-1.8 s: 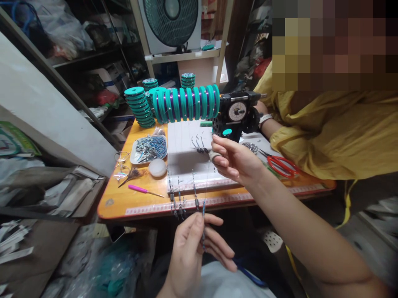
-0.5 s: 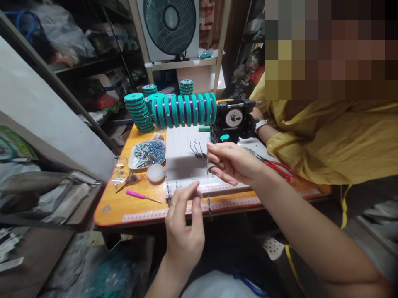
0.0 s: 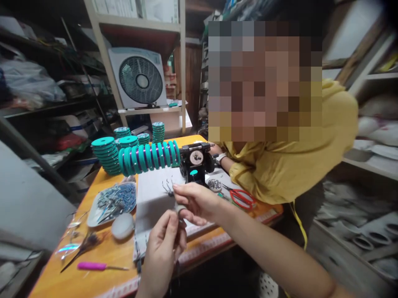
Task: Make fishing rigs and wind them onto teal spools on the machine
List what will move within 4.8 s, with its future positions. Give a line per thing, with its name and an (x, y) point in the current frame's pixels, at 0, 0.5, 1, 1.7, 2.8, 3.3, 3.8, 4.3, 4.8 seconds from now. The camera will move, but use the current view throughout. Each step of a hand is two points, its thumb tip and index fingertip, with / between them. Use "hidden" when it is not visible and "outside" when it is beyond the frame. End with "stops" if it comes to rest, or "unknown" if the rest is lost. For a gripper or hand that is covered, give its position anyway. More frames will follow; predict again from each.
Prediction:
fishing rig with grey sinker and blue beads: (177, 263) (186, 281) (178, 278) (178, 282) (181, 287) (176, 253) (173, 257) (173, 279) (181, 291)
left hand: (182, 216)/(184, 222) (180, 237)/(190, 253) (175, 241)/(190, 249) (175, 244)/(182, 259) (178, 253)/(183, 265) (174, 212)/(179, 210) (171, 214)/(178, 221) (176, 245)/(181, 257) (176, 251)/(181, 264)
right hand: (171, 186)/(183, 203) (173, 188)/(184, 202) (173, 187)/(185, 204) (172, 188)/(184, 204) (173, 188)/(180, 207) (165, 205)/(167, 216) (169, 183)/(176, 197) stops

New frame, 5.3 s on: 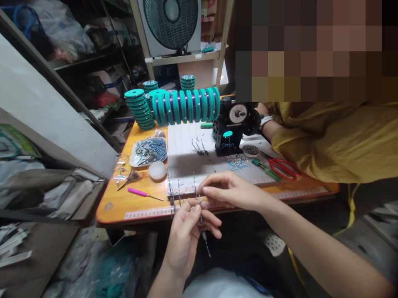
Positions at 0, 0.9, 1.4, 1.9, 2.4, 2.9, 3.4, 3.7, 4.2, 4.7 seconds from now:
fishing rig with grey sinker and blue beads: (204, 234) (203, 232) (199, 234) (200, 235) (199, 234) (202, 238) (201, 223) (201, 206) stops
fishing rig with grey sinker and blue beads: (199, 152) (199, 152) (199, 152) (199, 152) (199, 152) (199, 152) (199, 152) (200, 151) (209, 188) (212, 218)
left hand: (202, 204)/(206, 207) (200, 208)/(208, 214) (196, 212)/(206, 205) (199, 212)/(203, 205) (197, 208)/(205, 206) (201, 212)/(207, 220) (201, 224)/(205, 217) (205, 238)/(206, 229) (208, 190)/(221, 187) (207, 207)/(222, 229)
right hand: (202, 191)/(198, 195) (201, 192)/(195, 201) (200, 207)/(194, 209) (197, 208)/(195, 210) (197, 203)/(194, 208) (205, 193)/(197, 192) (193, 139)/(189, 133) (200, 138)/(201, 149) (222, 149)/(219, 169) (209, 151)/(222, 171)

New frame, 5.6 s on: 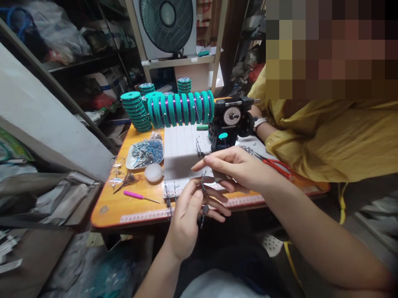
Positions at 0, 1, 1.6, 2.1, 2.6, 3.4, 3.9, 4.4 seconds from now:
fishing rig with grey sinker and blue beads: (205, 209) (208, 223) (204, 223) (201, 225) stops
left hand: (203, 188)/(217, 186) (202, 187)/(215, 203) (199, 203)/(226, 205) (200, 233)/(220, 246) (199, 236)/(220, 249) (200, 238)/(220, 252) (199, 239)/(219, 252) (201, 236)/(224, 250)
right hand: (204, 160)/(192, 173) (204, 151)/(216, 171) (207, 163)/(197, 175) (201, 198)/(198, 203) (203, 206)/(196, 210) (201, 211)/(198, 214) (200, 191)/(199, 197) (201, 190)/(197, 197)

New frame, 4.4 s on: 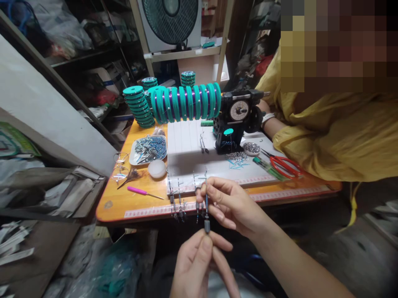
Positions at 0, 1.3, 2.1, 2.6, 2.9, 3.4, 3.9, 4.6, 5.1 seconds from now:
fishing rig with grey sinker and blue beads: (207, 225) (212, 208) (210, 210) (208, 206) (209, 205) (210, 205) (203, 201) (206, 197) (208, 194)
fishing rig with grey sinker and blue beads: (203, 150) (203, 150) (203, 150) (203, 150) (203, 150) (203, 150) (202, 146) (217, 185) (222, 227)
left hand: (206, 234)/(229, 249) (211, 180)/(212, 187) (208, 179)/(210, 187) (207, 177)/(206, 188) (206, 179)/(211, 187) (209, 190)/(215, 183) (211, 207)/(200, 183) (213, 183)/(227, 183) (214, 212)/(233, 237)
right hand: (206, 188)/(202, 194) (212, 166)/(198, 168) (208, 168)/(204, 172) (205, 166)/(202, 171) (207, 165)/(203, 172) (213, 141)/(206, 133) (203, 134)/(201, 141) (224, 151)/(219, 169) (217, 152)/(225, 169)

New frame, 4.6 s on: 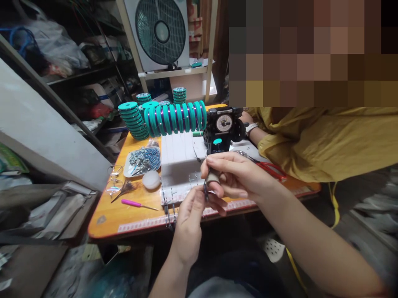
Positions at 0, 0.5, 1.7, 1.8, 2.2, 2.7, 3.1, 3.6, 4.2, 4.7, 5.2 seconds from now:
fishing rig with grey sinker and blue beads: (206, 192) (212, 232) (210, 201) (209, 196) (211, 199) (209, 207) (210, 223) (207, 247) (206, 242) (205, 243) (206, 221)
left hand: (203, 190)/(216, 189) (206, 219)/(223, 240) (213, 234)/(228, 234) (209, 222)/(216, 205) (209, 182)/(222, 192) (205, 185)/(216, 199) (207, 198)/(219, 214) (206, 210)/(220, 222) (202, 224)/(221, 241) (203, 220)/(218, 240) (200, 211)/(220, 210)
right hand: (209, 161)/(206, 177) (205, 161)/(214, 177) (208, 162)/(205, 176) (209, 162)/(202, 176) (208, 165)/(199, 176) (207, 151)/(218, 166) (206, 151)/(219, 166) (205, 151)/(217, 167) (207, 150)/(218, 166) (210, 148)/(222, 164) (211, 146)/(220, 164)

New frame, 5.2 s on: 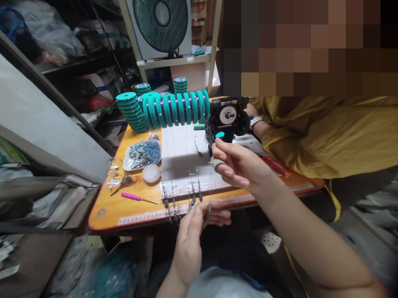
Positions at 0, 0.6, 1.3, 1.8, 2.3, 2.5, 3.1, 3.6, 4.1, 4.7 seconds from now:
fishing rig with grey sinker and blue beads: (207, 217) (210, 221) (212, 225) (211, 201) (212, 188) (210, 195) (217, 231) (211, 228) (215, 219) (216, 197)
left hand: (201, 206)/(222, 205) (213, 190)/(223, 202) (210, 196)/(226, 202) (208, 191)/(227, 199) (215, 165)/(219, 170) (213, 166)/(218, 176) (211, 187)/(220, 199) (211, 191)/(212, 200) (211, 187)/(215, 184) (216, 161)/(217, 169)
right hand: (214, 139)/(223, 158) (215, 137)/(223, 156) (214, 139)/(222, 156) (214, 143)/(212, 159) (211, 153)/(201, 162) (213, 138)/(220, 155) (207, 138)/(219, 153) (211, 136)/(222, 153) (212, 139)/(205, 153) (212, 136)/(217, 151)

